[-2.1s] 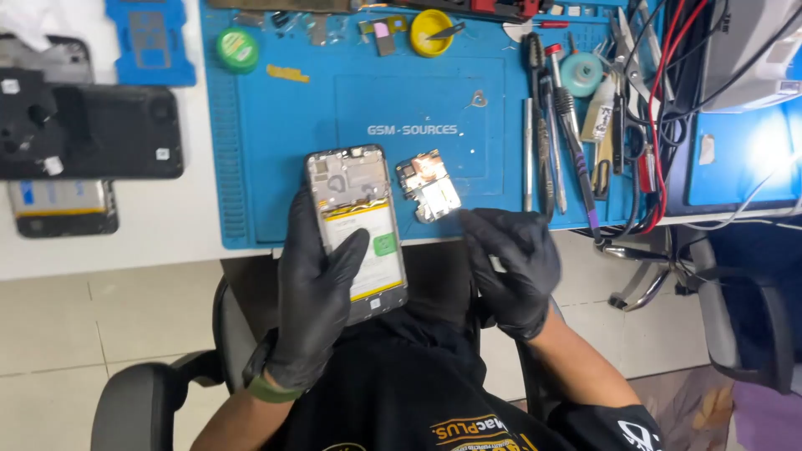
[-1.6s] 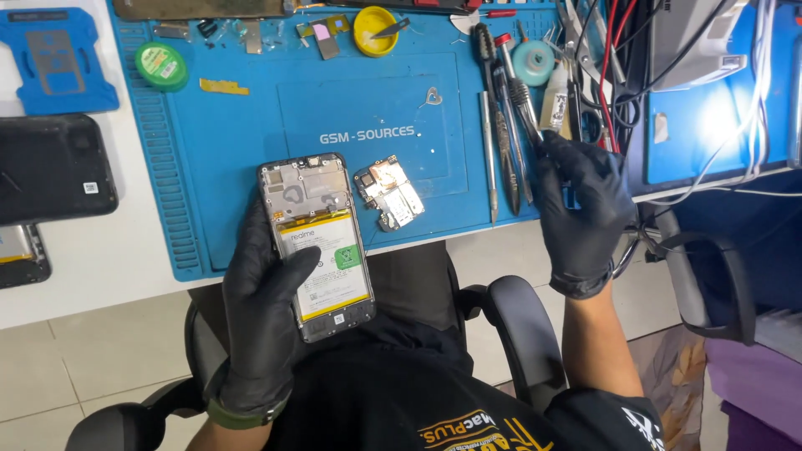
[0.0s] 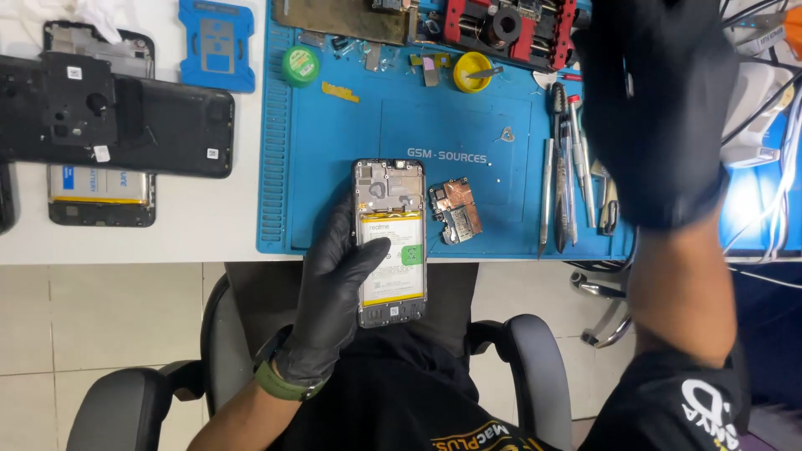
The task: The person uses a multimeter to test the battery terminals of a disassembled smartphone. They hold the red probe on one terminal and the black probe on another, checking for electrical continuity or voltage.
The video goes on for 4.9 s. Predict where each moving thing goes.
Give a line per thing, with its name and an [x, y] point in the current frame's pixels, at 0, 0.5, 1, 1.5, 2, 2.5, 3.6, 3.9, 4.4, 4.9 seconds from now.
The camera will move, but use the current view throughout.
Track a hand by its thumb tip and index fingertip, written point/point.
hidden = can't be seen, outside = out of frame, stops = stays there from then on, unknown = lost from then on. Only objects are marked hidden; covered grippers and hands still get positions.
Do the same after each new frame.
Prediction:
black and purple toothbrush: [627, 69] [587, 119] [556, 157] [532, 187] [526, 179] [532, 170] [450, 179] [442, 179] [464, 179] [458, 168]
left hand: [386, 242]/[366, 178] [393, 226]/[363, 167] [384, 240]/[362, 184] [381, 243]/[357, 193] [382, 244]/[356, 194] [383, 242]/[362, 192] [387, 247]/[370, 195] [388, 250]/[368, 200] [388, 248]/[375, 200] [396, 249]/[381, 199]

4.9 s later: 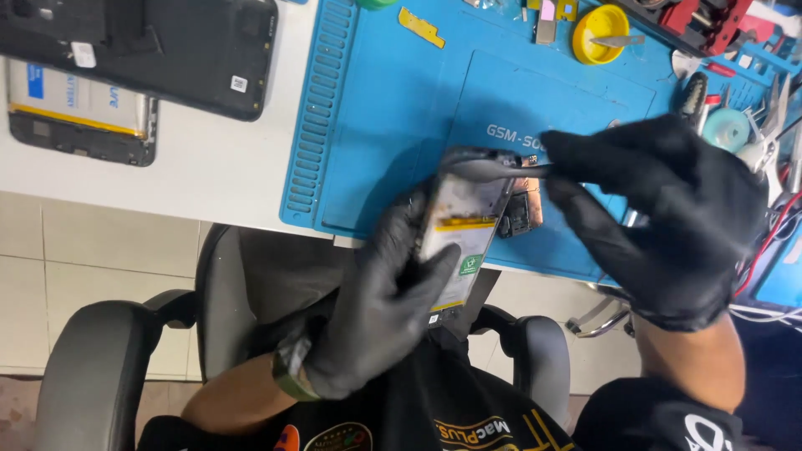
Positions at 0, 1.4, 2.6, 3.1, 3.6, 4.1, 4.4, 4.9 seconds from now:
opened smartphone with battery: [459, 238] [492, 257] [495, 262] [492, 258] [490, 259] [477, 252] [484, 258] [478, 252]
black and purple toothbrush: [566, 173] [617, 216] [627, 205] [579, 257] [571, 254] [639, 242] [587, 223] [584, 201]
left hand: [457, 257]/[450, 190] [484, 258]/[462, 206] [487, 259]/[472, 212] [474, 259]/[475, 205] [464, 261]/[474, 198] [472, 256]/[474, 194] [481, 254]/[470, 201] [468, 251]/[463, 190]
right hand: [541, 174]/[554, 150] [587, 230]/[624, 247] [630, 211]/[662, 208] [567, 264]/[573, 254] [559, 250]/[568, 245] [654, 253]/[665, 266] [586, 220]/[622, 212] [580, 207]/[605, 220]

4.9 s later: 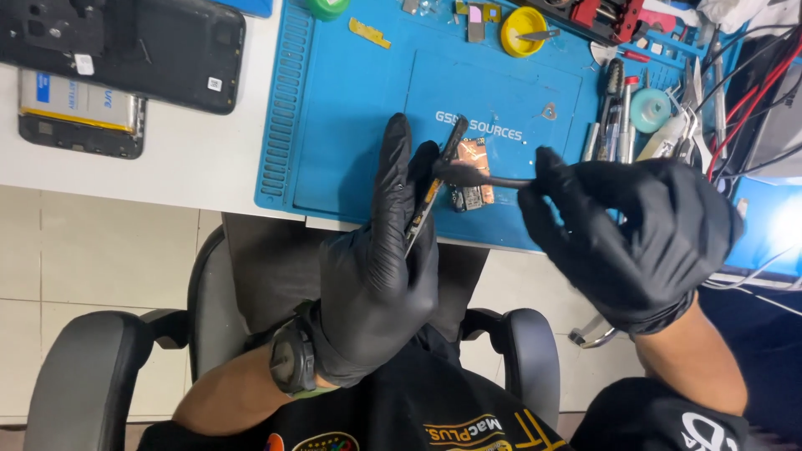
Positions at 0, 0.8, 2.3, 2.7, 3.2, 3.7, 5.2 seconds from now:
opened smartphone with battery: [425, 205] [384, 187] outside outside outside outside [428, 335]
phone motherboard: [470, 174] [470, 174] [500, 388] [465, 404] [449, 390] [445, 378] [505, 237]
black and purple toothbrush: [545, 187] [654, 113] stops
left hand: [420, 210]/[401, 145] [380, 189]/[326, 110] outside/[382, 425] outside/[400, 446] outside/[393, 431] outside/[385, 422] [419, 316]/[406, 265]
right hand: [522, 173]/[545, 183] [549, 181]/[588, 120] [536, 417]/[549, 422] [511, 429]/[519, 420] [495, 417]/[506, 407] [486, 406]/[496, 401] [541, 278]/[549, 272]

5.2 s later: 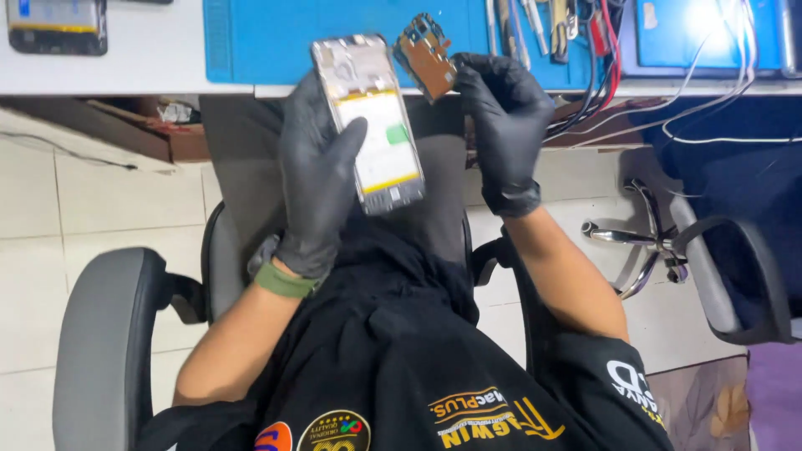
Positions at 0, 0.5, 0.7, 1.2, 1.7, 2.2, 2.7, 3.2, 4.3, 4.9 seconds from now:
opened smartphone with battery: [368, 124] [356, 42] stops
phone motherboard: [427, 56] [431, 30] stops
red multimeter probe: hidden hidden hidden hidden [684, 179] [537, 43] outside [235, 14] outside outside
black multimeter probe: hidden hidden hidden hidden hidden hidden [590, 38] [517, 97] [413, 49] [412, 40]
left hand: [361, 120]/[332, 66] [354, 36]/outside [356, 39]/outside outside outside [525, 92]/[532, 60] outside [289, 4]/outside [301, 3]/outside outside
right hand: [464, 69]/[468, 60] [603, 20]/outside [645, 15]/[644, 16] [624, 158]/[622, 163] [661, 170]/[635, 183] outside [586, 43]/[555, 63] [463, 91]/[467, 78] [357, 15]/[347, 1] [353, 5]/outside

